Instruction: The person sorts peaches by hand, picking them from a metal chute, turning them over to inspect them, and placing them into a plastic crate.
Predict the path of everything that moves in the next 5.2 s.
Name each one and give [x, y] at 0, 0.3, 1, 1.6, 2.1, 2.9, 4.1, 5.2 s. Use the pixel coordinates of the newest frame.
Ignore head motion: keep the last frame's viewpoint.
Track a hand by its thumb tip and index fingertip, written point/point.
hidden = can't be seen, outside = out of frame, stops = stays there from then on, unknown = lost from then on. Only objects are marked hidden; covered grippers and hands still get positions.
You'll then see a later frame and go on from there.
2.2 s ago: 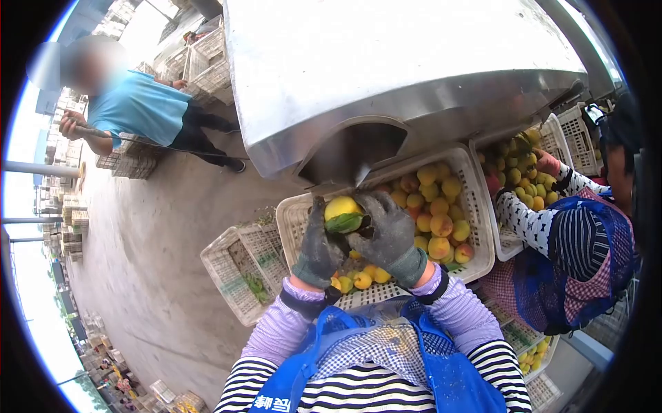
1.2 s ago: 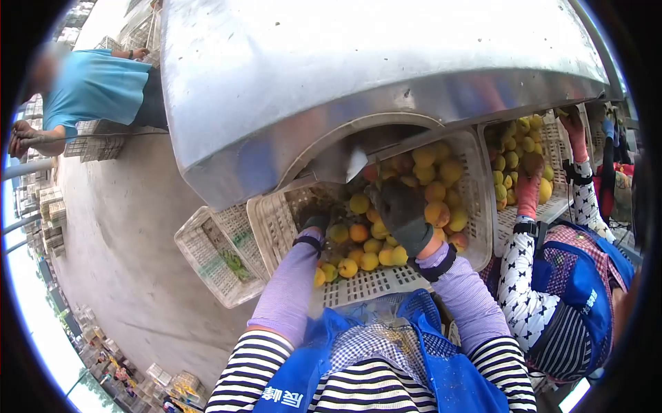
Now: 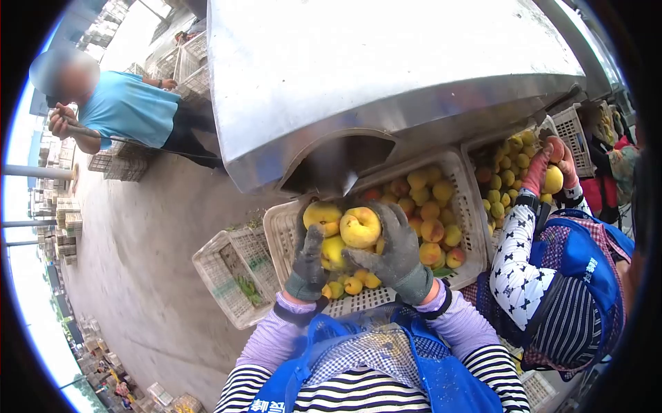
yellow blushed peach: [360, 227] [331, 180] hidden hidden hidden hidden hidden hidden
yellow-green peach: [333, 251] [313, 247] [340, 231] hidden hidden hidden hidden hidden
left hand: [321, 225]/[332, 209] [298, 220]/[305, 206] [333, 229]/[340, 215] [307, 222]/[317, 216] [341, 216]/[339, 209] [332, 228]/[334, 207] [308, 225]/[312, 198] [317, 223]/[324, 228]
right hand: [346, 248]/[367, 202] [319, 187]/[339, 166] [346, 246]/[354, 208] [318, 181]/[331, 158] [368, 195]/[371, 190] [338, 242]/[352, 201] [326, 240]/[329, 211] [385, 179]/[398, 162]

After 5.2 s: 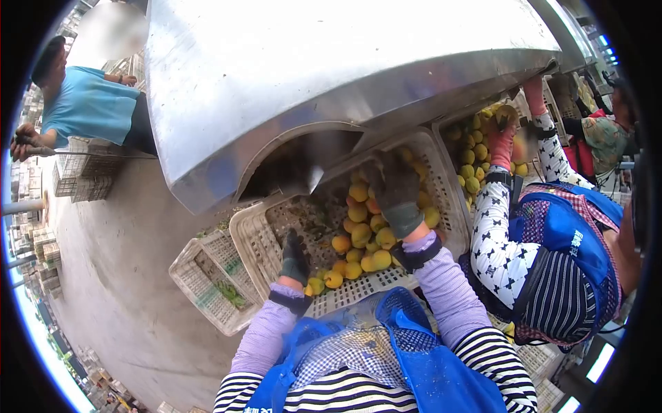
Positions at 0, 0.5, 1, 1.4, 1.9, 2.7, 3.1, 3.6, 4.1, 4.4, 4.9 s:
yellow blushed peach: hidden hidden hidden hidden [354, 211] [341, 261] [298, 190] hidden hidden hidden hidden
yellow peach: hidden hidden hidden hidden [307, 210] [296, 271] [268, 249] [278, 249] [320, 262] [305, 203] hidden
yellow-green peach: hidden hidden hidden hidden [321, 237] [317, 302] [289, 287] [287, 295] [312, 305] [308, 278] [299, 263]
left hand: [290, 226]/[298, 229] [297, 210]/[301, 214] [329, 181]/[329, 175] [334, 209]/[329, 193] [291, 205]/[326, 196] [288, 287]/[317, 251] [238, 261]/[272, 228] [249, 253]/[292, 233] [293, 262]/[329, 241] [273, 236]/[313, 226] [292, 250]/[296, 223]
right hand: [361, 172]/[375, 151] [373, 184]/[380, 168] [373, 171]/[383, 158] [333, 195]/[351, 182] [360, 213]/[348, 191] [347, 297]/[359, 235] [291, 204]/[306, 162] [288, 254]/[298, 188] [326, 297]/[333, 219] [295, 229]/[314, 185] [301, 284]/[298, 239]

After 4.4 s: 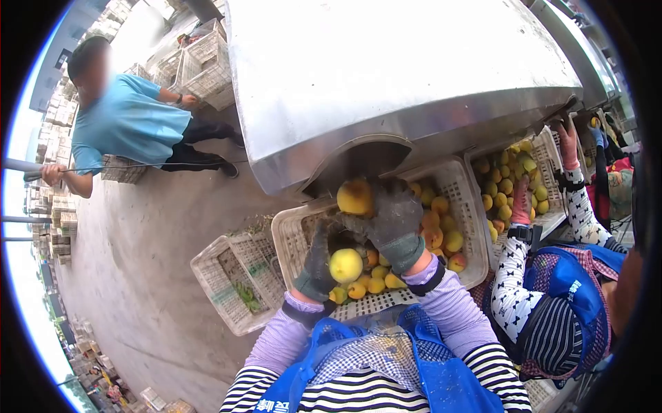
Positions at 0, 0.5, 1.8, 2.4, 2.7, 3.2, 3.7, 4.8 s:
yellow-green peach: [345, 265] [342, 249] hidden hidden hidden hidden hidden hidden
yellow blushed peach: hidden hidden hidden [405, 215] [388, 234] [370, 233] hidden hidden
pale yellow peach: hidden hidden hidden hidden [365, 262] [338, 271] [315, 269] [321, 232]
yellow-green peach: hidden hidden hidden hidden [367, 233] [334, 238] [313, 234] hidden
left hand: [322, 224]/[356, 221] [337, 236]/[342, 217] [365, 222]/[357, 215] [371, 203]/[369, 192] [361, 242]/[373, 236] [328, 241]/[343, 227] [302, 243]/[315, 226] [301, 228]/[320, 208]
right hand: [343, 219]/[364, 183] [340, 267]/[346, 225] [404, 200]/[411, 185] [401, 229]/[406, 205] [388, 257]/[401, 219] [358, 256]/[380, 206] [319, 183]/[335, 154] [328, 245]/[345, 199]

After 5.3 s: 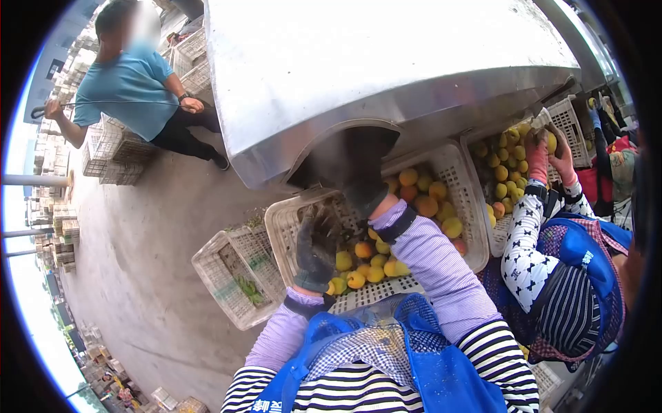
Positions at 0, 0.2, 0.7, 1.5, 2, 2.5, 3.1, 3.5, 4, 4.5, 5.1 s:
pale yellow peach: hidden hidden hidden [389, 203] [359, 240] [353, 253] hidden hidden hidden hidden hidden
yellow-orange peach: hidden hidden hidden [379, 222] [324, 249] [316, 237] [300, 230] [338, 243] [343, 217] hidden hidden
orange-red mottled peach: hidden hidden hidden [364, 235] [328, 280] [325, 272] [309, 261] [326, 272] [327, 266] [311, 257] [331, 245]
orange blushed peach: hidden hidden hidden hidden [344, 229] [346, 223] [317, 217] [319, 222] [315, 220] [306, 218] [340, 184]
left hand: [306, 221]/[317, 206] [357, 222]/[359, 209] [388, 212]/[380, 205] [373, 224]/[376, 207] [301, 249]/[334, 239] [300, 254]/[330, 231] [276, 240]/[310, 248] [311, 250]/[318, 226] [321, 244]/[316, 219] [301, 236]/[290, 205] [349, 239]/[310, 205]
right hand: [326, 164]/[337, 136] [388, 175]/[391, 163] [404, 200]/[411, 189] [384, 204]/[393, 195] [356, 263]/[355, 236] [349, 277]/[360, 230] [321, 176]/[330, 143] [339, 270]/[333, 213] [334, 247]/[354, 193] [323, 168]/[331, 143] [330, 204]/[349, 165]

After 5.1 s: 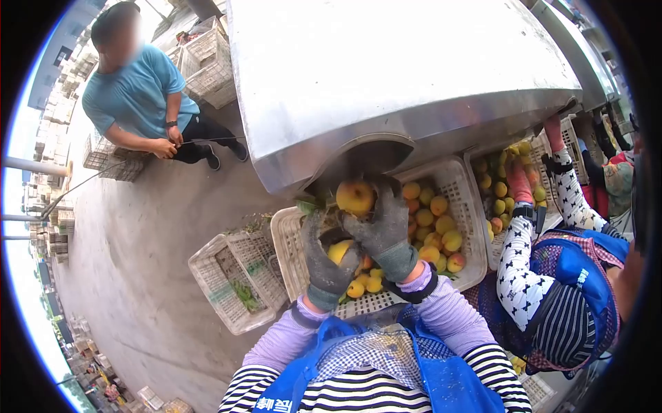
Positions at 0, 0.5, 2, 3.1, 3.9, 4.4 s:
orange-red mottled peach: [342, 253] [331, 245] hidden hidden hidden hidden
red-orange peach: hidden hidden hidden [356, 250] [361, 234] hidden
left hand: [360, 248]/[325, 215] [312, 228]/[318, 209] [380, 244]/[379, 227] [344, 221]/[355, 205] [343, 225]/[358, 213] [316, 219]/[331, 216]
right hand: [344, 215]/[364, 179] [335, 240]/[348, 195] [390, 241]/[392, 236] [366, 233]/[388, 191] [356, 255]/[365, 207] [337, 178]/[351, 152]

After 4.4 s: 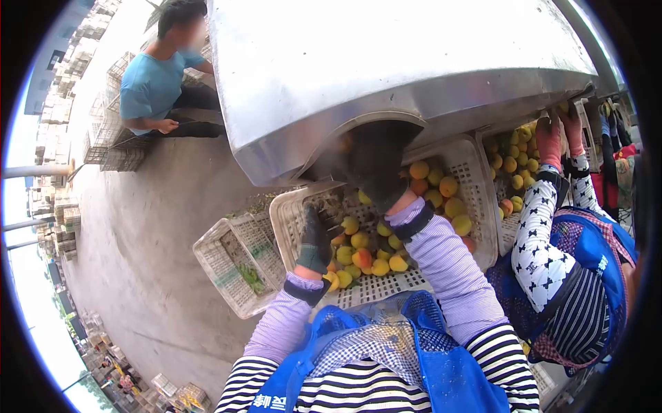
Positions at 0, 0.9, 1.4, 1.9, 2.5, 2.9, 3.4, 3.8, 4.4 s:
yellow peach: hidden hidden [386, 220] [352, 174] hidden hidden hidden hidden hidden
yellow blushed peach: hidden hidden [356, 228] [326, 216] [327, 214] [350, 230] [344, 175] hidden hidden
red and yellow peach: hidden hidden [365, 257] [343, 249] [331, 251] [341, 260] [333, 227] [327, 212] [353, 208]
left hand: [312, 206]/[329, 201] [351, 217]/[343, 205] [370, 240]/[352, 210] [341, 229]/[315, 197] [327, 232]/[321, 202] [319, 232]/[341, 211] [304, 199]/[325, 184] [302, 207]/[324, 191] [338, 223]/[337, 193]
right hand: [331, 162]/[346, 132] [367, 190]/[364, 184] [396, 224]/[396, 198] [341, 192]/[360, 148] [338, 182]/[355, 139] [360, 258]/[361, 206] [341, 194]/[353, 159] [337, 167]/[348, 129] [343, 233]/[361, 184]

